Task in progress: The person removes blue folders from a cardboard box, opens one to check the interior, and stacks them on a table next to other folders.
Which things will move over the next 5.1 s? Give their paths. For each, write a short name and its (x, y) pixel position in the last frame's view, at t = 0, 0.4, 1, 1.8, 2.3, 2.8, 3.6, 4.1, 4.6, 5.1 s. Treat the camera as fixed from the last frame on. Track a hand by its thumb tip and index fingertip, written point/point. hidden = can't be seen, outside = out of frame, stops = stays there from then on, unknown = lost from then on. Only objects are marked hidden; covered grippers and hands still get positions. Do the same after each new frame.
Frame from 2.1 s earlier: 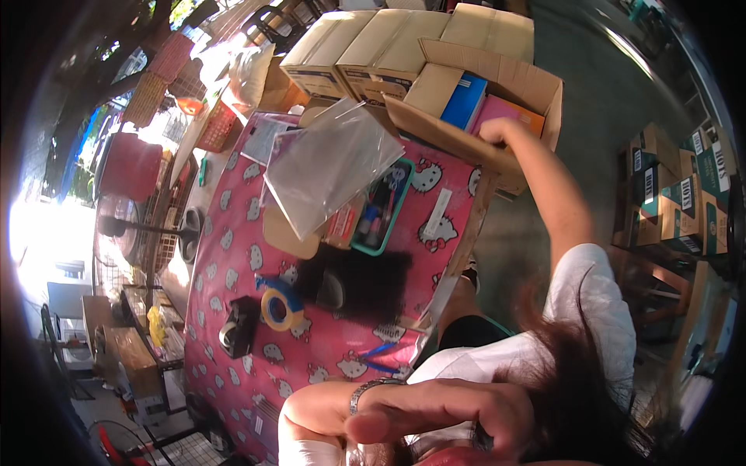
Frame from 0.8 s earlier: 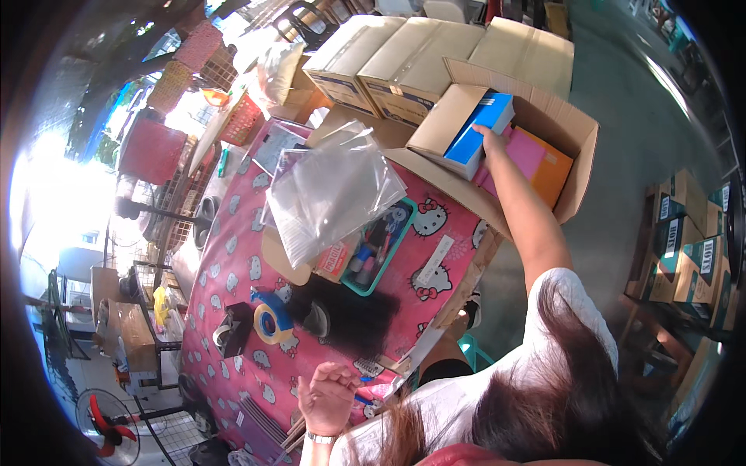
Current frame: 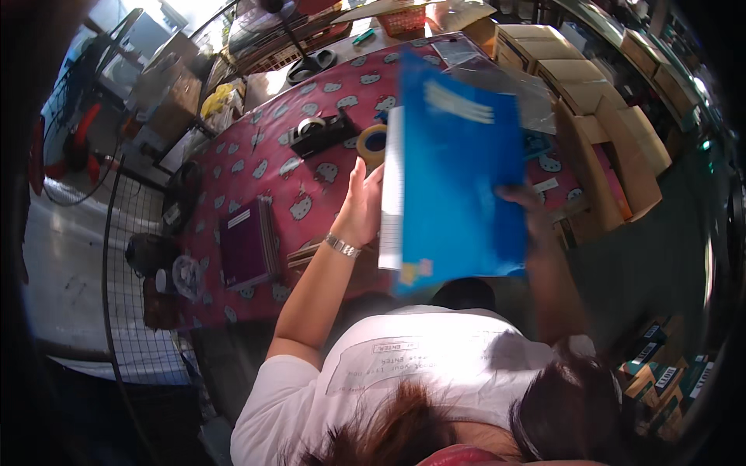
stack of blue notebooks: (457, 181) (328, 185) (303, 181) (321, 184) (328, 186) stops
blue spiral notebook: hidden hidden hidden hidden (318, 181) (319, 179) (320, 199) (318, 234) (326, 243) (314, 245)
left hand: (355, 153)/(407, 156) (281, 190)/(308, 188) (290, 198)/(297, 193) (316, 193)/(330, 196) unknown
right hand: (506, 190)/(495, 169) (346, 158)/(348, 158) (304, 158)/(302, 148) (386, 154)/(380, 149) (360, 196)/(354, 189) (359, 171)/(355, 170) (376, 207)/(377, 196) (371, 252)/(372, 236) (363, 261)/(373, 239) (464, 168)/(467, 163)

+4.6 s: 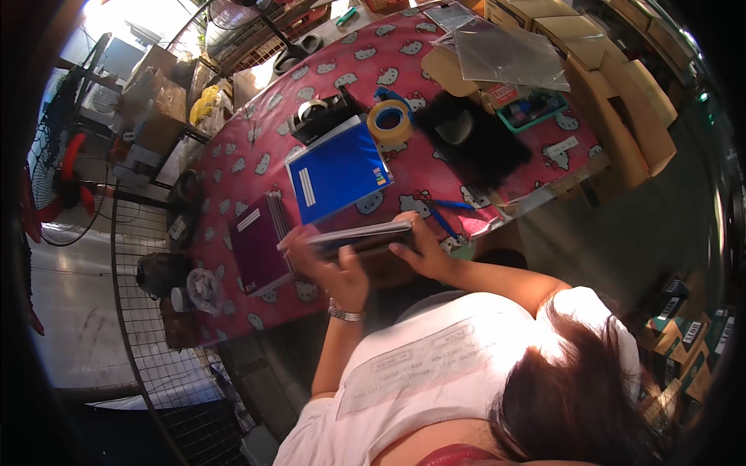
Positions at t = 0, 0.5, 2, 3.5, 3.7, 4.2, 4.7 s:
blue spiral notebook: (347, 236) (336, 241) (341, 250) (337, 233) (337, 242) stops
black spiral binding coil: hidden (476, 127) (426, 219) (415, 210) (412, 205) (410, 212) (415, 218)
left hand: (339, 247)/(312, 232) (412, 221)/(389, 219) (397, 233)/(393, 224) (398, 213)/(392, 202) (401, 217)/(396, 203) (405, 215)/(397, 207) (401, 225)/(394, 221)
right hand: (390, 249)/(397, 222) (474, 134)/(476, 128) (439, 219)/(404, 221) (414, 212)/(404, 200) (423, 204)/(407, 194) (413, 211)/(409, 198) (409, 211)/(401, 199)

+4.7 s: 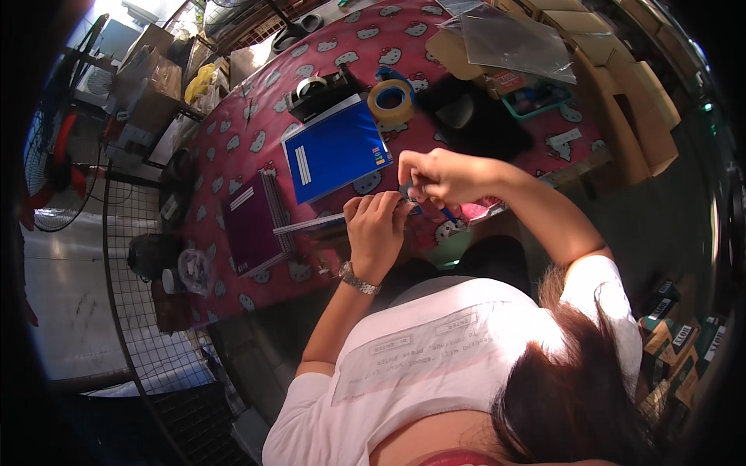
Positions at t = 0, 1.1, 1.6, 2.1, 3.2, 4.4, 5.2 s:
blue spiral notebook: (338, 219) (345, 221) (352, 219) (352, 220) (349, 221) (366, 216) (359, 216)
gray-green half-round pad: (456, 112) (402, 196) (387, 199) (377, 194) (337, 208) (332, 222) (325, 214)
black spiral binding coil: (422, 197) (456, 198) (453, 199) (447, 199) (436, 201) (420, 206) (406, 207)
left hand: (407, 203)/(399, 198) (402, 213)/(387, 209) (381, 219)/(363, 212) (378, 217)/(357, 213) (360, 225)/(331, 223) (331, 234)/(315, 225) (326, 223)/(313, 219)
right hand: (416, 188)/(409, 176) (422, 197)/(398, 194) (408, 206)/(383, 202) (396, 206)/(374, 202) (369, 204)/(343, 215) (341, 219)/(324, 219) (332, 218)/(316, 215)

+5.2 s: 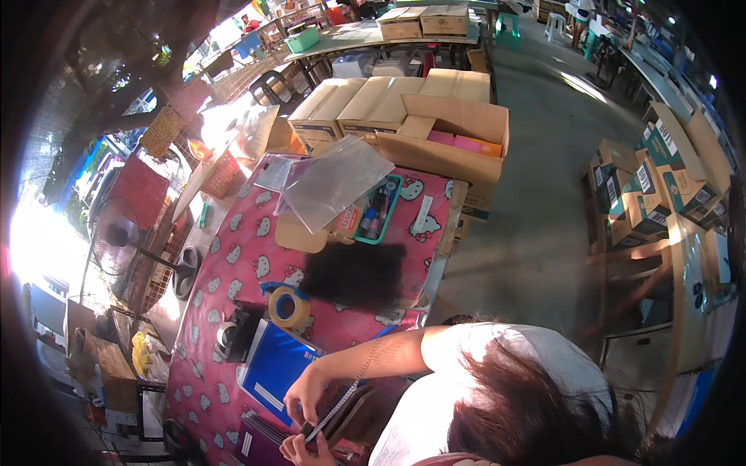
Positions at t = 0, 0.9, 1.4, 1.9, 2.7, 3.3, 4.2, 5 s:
blue spiral notebook: (335, 410) (365, 401) (367, 397) (363, 401) (360, 404) (356, 403) (346, 387) (341, 382)
gray-green half-round pad: (309, 430) (346, 403) (340, 431) (323, 438) (324, 422) (360, 266) (369, 264) (369, 264)
blue-handled pliers: (380, 333) (380, 333) (380, 333) (380, 333) (380, 333) (380, 333) (380, 333) (388, 389)
black spiral binding coil: (359, 379) (404, 370) (401, 378) (389, 386) (363, 400) (355, 399) (341, 382) (334, 380)
left hand: (318, 432)/(307, 435) (328, 431)/(326, 429) (325, 434)/(317, 431) (335, 430)/(315, 430) (333, 428)/(316, 427) (314, 433)/(305, 431) (304, 413)/(284, 414) (309, 423)/(306, 417)
right hand: (318, 427)/(307, 431) (358, 405)/(349, 402) (355, 426)/(334, 424) (336, 434)/(326, 431) (331, 424)/(328, 418) (362, 276)/(360, 251) (393, 356)/(375, 326) (391, 401)/(362, 356)

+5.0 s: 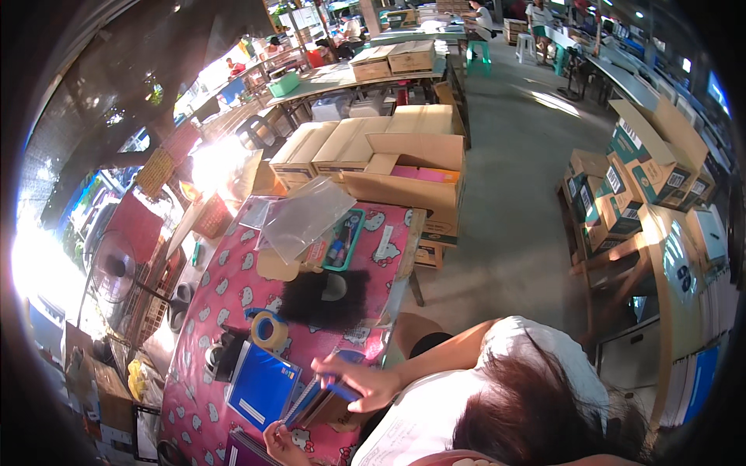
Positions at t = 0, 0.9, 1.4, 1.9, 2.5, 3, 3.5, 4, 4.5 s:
blue spiral notebook: (312, 393) (322, 379) (315, 378) (315, 372) (314, 374) (316, 370) (319, 365) (324, 360) (327, 357)
blue-handled pliers: (337, 386) (323, 416) (318, 414) (317, 409) (317, 407) (322, 404) (337, 380) (342, 374) (336, 388)
black spiral binding coil: (305, 390) (307, 382) (301, 381) (299, 374) (296, 376) (296, 372) (300, 365) (310, 364) (312, 361)
left hand: (283, 429)/(280, 424) (281, 423)/(280, 420) (278, 421)/(272, 416) (284, 415)/(278, 409) (283, 415)/(281, 410) (285, 409)/(278, 402) (297, 406)/(289, 410) (306, 415)/(295, 412) (296, 416)/(289, 413)
right hand: (350, 404)/(318, 359) (354, 424)/(312, 402) (346, 425)/(310, 400) (346, 417)/(307, 396) (345, 416)/(307, 394) (351, 418)/(313, 395) (360, 402)/(330, 368) (366, 387)/(331, 360) (359, 403)/(324, 372)

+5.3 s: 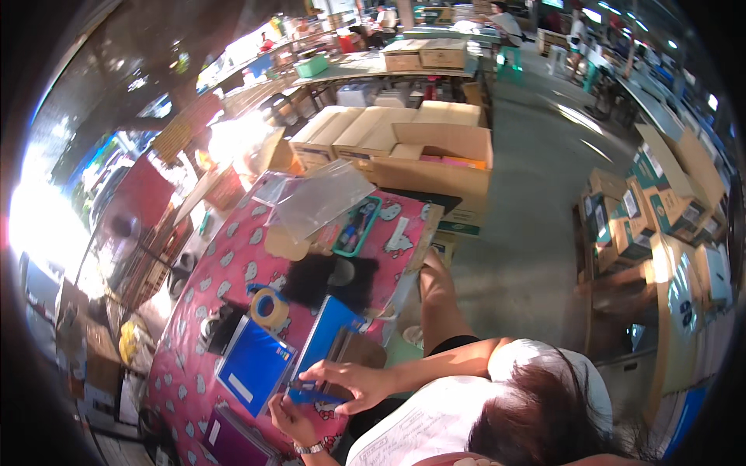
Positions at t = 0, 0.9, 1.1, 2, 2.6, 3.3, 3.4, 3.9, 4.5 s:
blue spiral notebook: (323, 344) (312, 349) (306, 352) (313, 348) (315, 342) (312, 341) (310, 340) (315, 343) (308, 348)
blue-handled pliers: (312, 395) (319, 370) (319, 370) (312, 407) (316, 406) (313, 407) (309, 405) (323, 378) (323, 378)
black spiral binding coil: (308, 343) (286, 346) (281, 348) (300, 343) (297, 343) (287, 345) (285, 342) (293, 343) (282, 345)
left hand: (285, 396)/(283, 396) (269, 398)/(269, 394) (272, 396)/(272, 394) (292, 396)/(287, 390) (290, 399)/(285, 393) (285, 401)/(283, 397) (287, 402)/(284, 399) (275, 401)/(271, 393) (269, 404)/(266, 396)
right hand: (337, 410)/(304, 372) (340, 390)/(311, 353) (341, 388)/(312, 352) (339, 415)/(302, 392) (338, 415)/(304, 396) (335, 420)/(304, 396) (334, 421)/(305, 397) (347, 390)/(308, 370) (349, 389)/(311, 366)

